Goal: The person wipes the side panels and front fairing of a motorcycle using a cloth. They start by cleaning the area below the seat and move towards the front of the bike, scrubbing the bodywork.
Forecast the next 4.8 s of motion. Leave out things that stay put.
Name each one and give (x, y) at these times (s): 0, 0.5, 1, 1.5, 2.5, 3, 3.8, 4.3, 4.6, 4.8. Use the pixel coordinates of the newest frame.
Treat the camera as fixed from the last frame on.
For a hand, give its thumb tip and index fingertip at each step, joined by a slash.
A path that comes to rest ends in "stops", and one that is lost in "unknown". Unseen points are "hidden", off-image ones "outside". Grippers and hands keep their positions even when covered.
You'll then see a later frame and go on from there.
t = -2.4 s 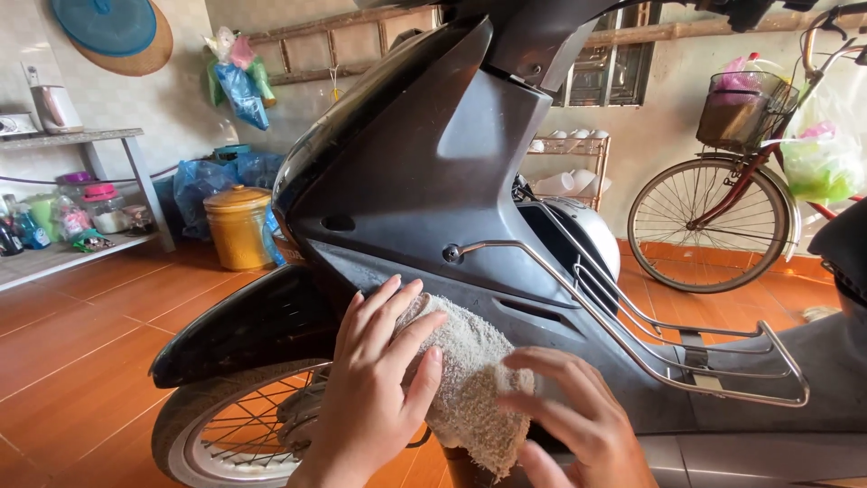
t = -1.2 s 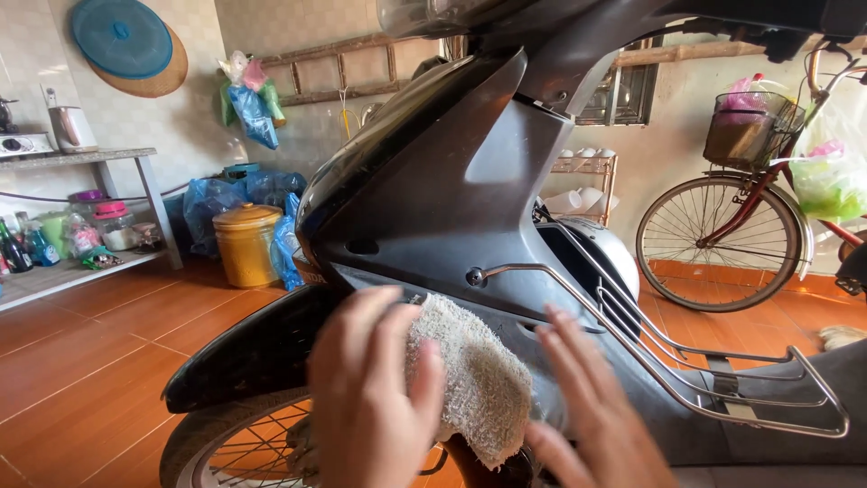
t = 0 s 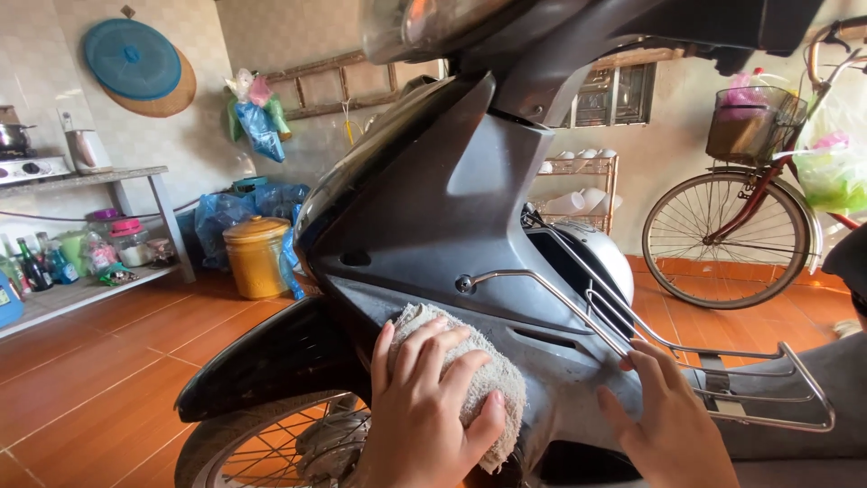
off-white terry cleaning cloth: (454, 380) (462, 373) (465, 377) (466, 377) (466, 379) (480, 386) (405, 338) stops
left hand: (496, 397)/(483, 361) (521, 440)/(501, 368) (520, 453)/(500, 374) (521, 450)/(498, 375) (522, 448)/(501, 378) (508, 429)/(505, 375) (449, 372)/(441, 327) stops
right hand: (605, 398)/(622, 373) (602, 394)/(625, 363) (612, 403)/(627, 359) (608, 408)/(629, 359) (610, 407)/(628, 363) (612, 410)/(629, 361) stops

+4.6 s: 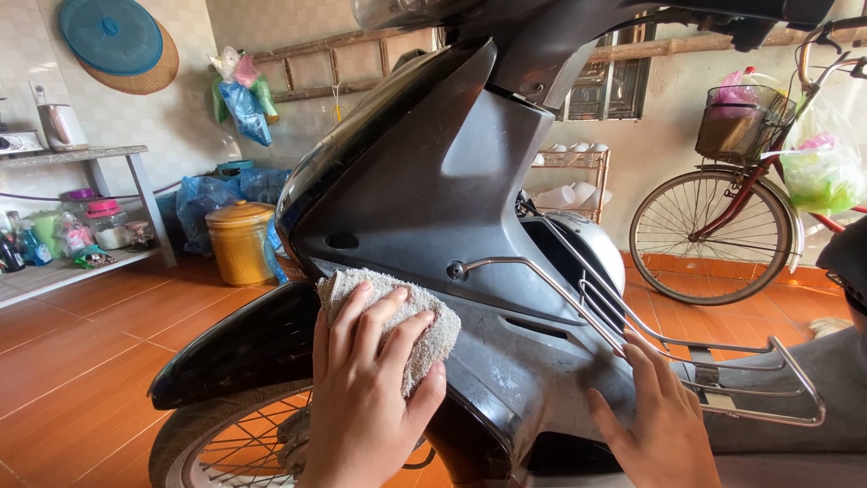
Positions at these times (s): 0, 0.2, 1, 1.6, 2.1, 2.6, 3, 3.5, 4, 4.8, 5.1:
off-white terry cleaning cloth: (389, 327) (389, 327) (388, 329) (464, 385) (407, 338) (426, 352) (418, 345) (434, 364) (462, 383) (407, 337) (404, 336)
left hand: (438, 363)/(428, 318) (438, 364)/(427, 318) (439, 364)/(428, 320) (531, 439)/(515, 382) (461, 371)/(452, 335) (478, 387)/(473, 348) (472, 379)/(465, 343) (494, 414)/(493, 367) (516, 427)/(511, 388) (455, 365)/(456, 343) (450, 362)/(445, 330)
right hand: (593, 397)/(621, 346) (591, 399)/(620, 346) (589, 404)/(617, 346) (594, 402)/(622, 345) (607, 397)/(619, 347) (578, 424)/(597, 345) (563, 436)/(570, 358) (563, 436)/(573, 351) (595, 450)/(575, 359) stops

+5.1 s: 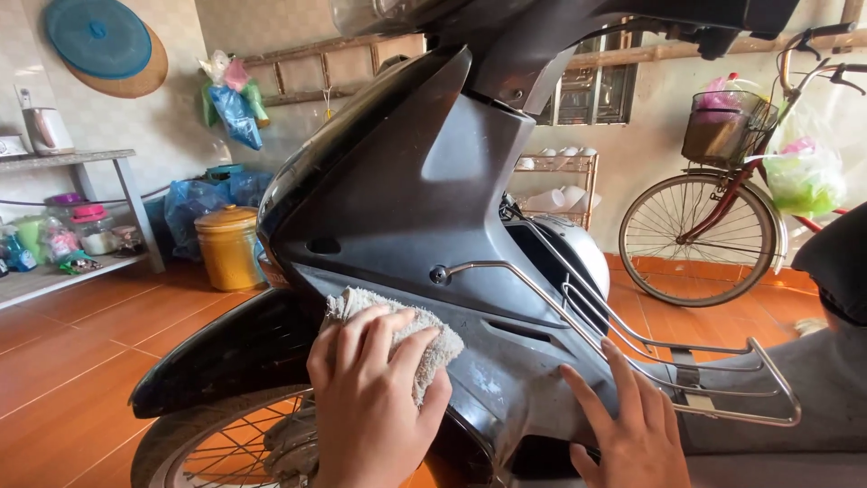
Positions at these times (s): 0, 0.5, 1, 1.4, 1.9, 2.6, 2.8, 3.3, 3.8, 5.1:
off-white terry cleaning cloth: (393, 342) (452, 403) (479, 418) (432, 371) (430, 358) (349, 333) (346, 335) (459, 456) (249, 355) (294, 329)
left hand: (439, 367)/(434, 335) (519, 443)/(519, 406) (551, 441)/(540, 422) (492, 392)/(484, 365) (477, 391)/(479, 365) (359, 349)/(343, 302) (365, 353)/(332, 305) (456, 451)/(440, 421) (178, 327)/(216, 314) (334, 330)/(343, 360)
right hand: (581, 449)/(567, 368) (586, 452)/(567, 371) (587, 451)/(570, 368) (585, 448)/(569, 369) (584, 446)/(568, 368) (581, 449)/(567, 365) (577, 448)/(568, 365) (582, 449)/(570, 367) (581, 441)/(569, 364) (562, 409)/(568, 361)

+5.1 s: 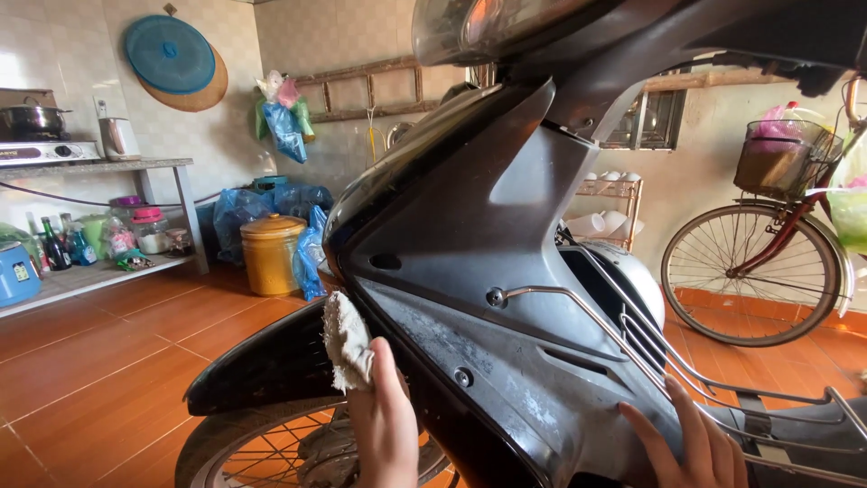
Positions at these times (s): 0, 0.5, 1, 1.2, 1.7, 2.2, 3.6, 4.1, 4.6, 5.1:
off-white terry cleaning cloth: (348, 343) (384, 340) (441, 400) (383, 342) (351, 333) (360, 340) (400, 370) (372, 352) (347, 344) (408, 398)
left hand: (387, 347)/(393, 378) (400, 349)/(354, 318) (453, 404)/(421, 358) (405, 355)/(363, 314) (374, 347)/(321, 336) (395, 343)/(333, 313) (427, 379)/(367, 345) (394, 365)/(352, 336) (371, 352)/(369, 352) (427, 397)/(382, 360)
right hand: (621, 450)/(627, 399) outside/(520, 407) (512, 480)/(516, 409) outside/(518, 409) outside/(516, 408) outside/(528, 410) (566, 450)/(595, 368) (565, 448)/(598, 370) (562, 447)/(597, 369) (563, 452)/(593, 375)

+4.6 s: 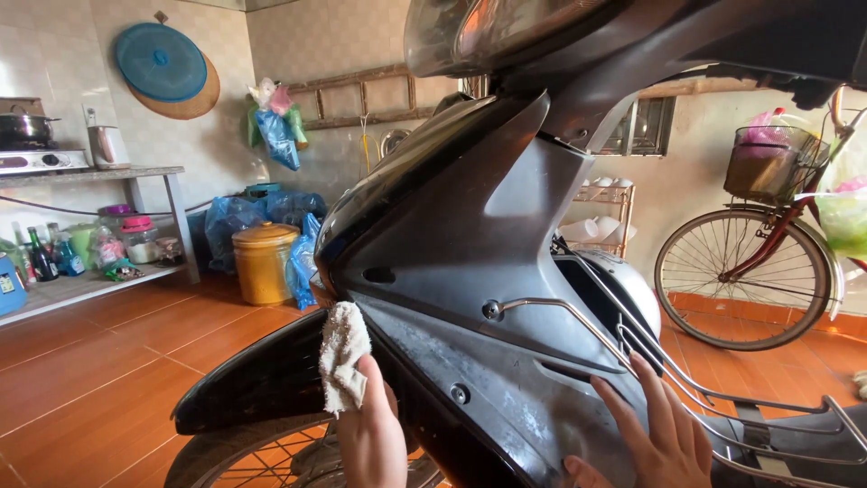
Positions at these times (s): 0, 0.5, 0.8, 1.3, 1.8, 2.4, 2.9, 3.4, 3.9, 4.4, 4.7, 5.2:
off-white terry cleaning cloth: (344, 355) (407, 410) (340, 348) (409, 402) (396, 384) (427, 428) (328, 344) (351, 353) (417, 402) (454, 420) (397, 349) (392, 351)
left hand: (369, 362)/(367, 362) (426, 409)/(380, 371) (358, 363)/(314, 331) (435, 409)/(407, 369) (423, 402)/(381, 356) (454, 429)/(421, 390) (348, 357)/(311, 341) (374, 361)/(332, 319) (453, 411)/(412, 371) (476, 397)/(463, 393) (424, 363)/(416, 331) (424, 375)/(424, 339)
right hand: (562, 457)/(596, 378) (563, 462)/(592, 383) (566, 464)/(592, 384) (568, 461)/(593, 387) (572, 466)/(589, 393) (571, 467)/(590, 394) (573, 465)/(592, 393) (578, 470)/(597, 396) (581, 466)/(598, 396) (575, 468)/(599, 394) (574, 468)/(596, 395) (575, 470)/(593, 401)

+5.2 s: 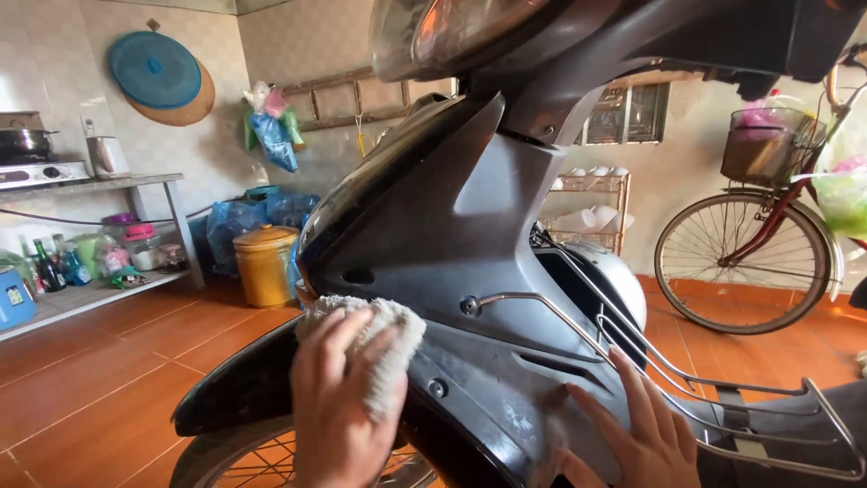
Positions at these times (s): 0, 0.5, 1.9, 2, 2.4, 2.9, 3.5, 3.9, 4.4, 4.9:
off-white terry cleaning cloth: (368, 346) (372, 339) (504, 453) (488, 460) (329, 338) (387, 372) (365, 371) (353, 371) (412, 403) (460, 457)
left hand: (400, 368)/(399, 333) (412, 362)/(410, 334) (563, 460)/(563, 447) (562, 485)/(562, 463) (343, 341)/(327, 309) (395, 372)/(357, 334) (350, 349)/(335, 341) (374, 374)/(336, 364) (453, 395)/(438, 373) (504, 452)/(488, 428)
right hand: (555, 455)/(570, 388) (547, 473)/(561, 392) (595, 476)/(569, 395) (591, 482)/(570, 396) (589, 481)/(573, 396) (587, 480)/(569, 397) (586, 482)/(566, 398) (585, 479)/(566, 394) (583, 474)/(563, 394) (582, 472)/(564, 391)

